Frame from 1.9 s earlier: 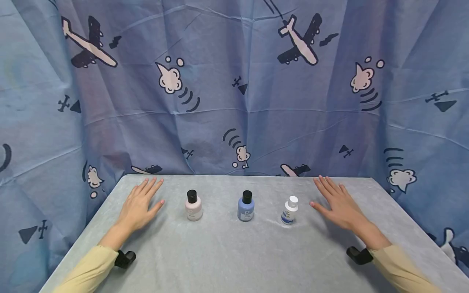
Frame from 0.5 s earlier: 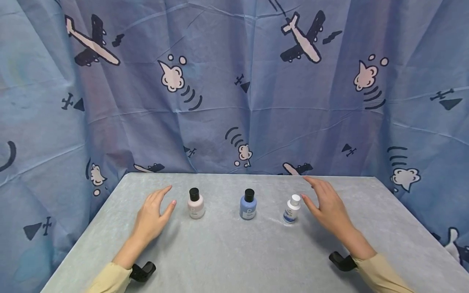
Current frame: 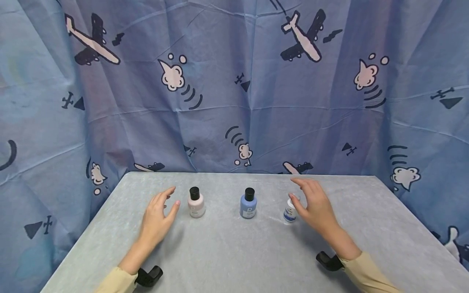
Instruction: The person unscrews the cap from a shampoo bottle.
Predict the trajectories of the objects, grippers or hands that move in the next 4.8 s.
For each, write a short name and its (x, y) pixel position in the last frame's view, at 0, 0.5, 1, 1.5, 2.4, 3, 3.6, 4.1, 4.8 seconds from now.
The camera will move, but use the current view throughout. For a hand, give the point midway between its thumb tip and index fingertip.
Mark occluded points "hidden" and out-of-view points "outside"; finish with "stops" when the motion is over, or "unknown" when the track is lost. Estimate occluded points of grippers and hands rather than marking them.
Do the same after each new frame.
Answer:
left hand: (185, 194) (189, 195) (193, 197) (195, 196) (196, 195) (199, 197) (204, 199) (205, 201) (209, 201)
right hand: (299, 187) (287, 189) (272, 193) (257, 193) (231, 190) (221, 189) (217, 190) (216, 189) (212, 189)

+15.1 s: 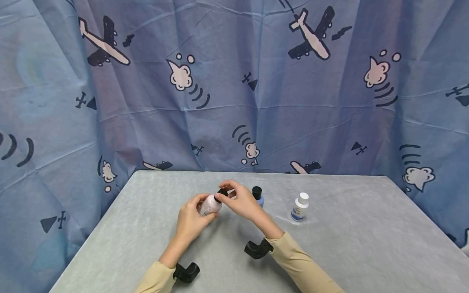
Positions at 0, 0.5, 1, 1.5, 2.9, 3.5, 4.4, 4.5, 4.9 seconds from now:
black screw cap: (221, 195) (221, 196) (221, 197) (222, 196) (225, 198) (226, 201) (226, 208) stops
left hand: (222, 204) (222, 204) (220, 206) (219, 205) (217, 198) (216, 199) (212, 199) stops
right hand: (225, 191) (225, 195) (226, 198) (227, 198) (231, 199) (232, 201) (232, 207) stops

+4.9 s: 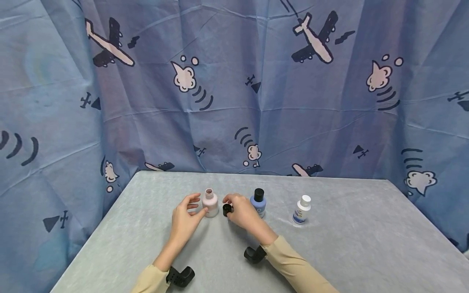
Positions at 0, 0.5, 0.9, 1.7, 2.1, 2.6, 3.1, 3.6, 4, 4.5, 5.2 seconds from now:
left hand: (212, 200) (219, 204) (232, 212) (251, 212) (256, 205) (263, 200) (267, 201) stops
right hand: (233, 208) (236, 210) (242, 212) (260, 210) (272, 207) (276, 202) (274, 197) (270, 196) (269, 195) (272, 196) (267, 194)

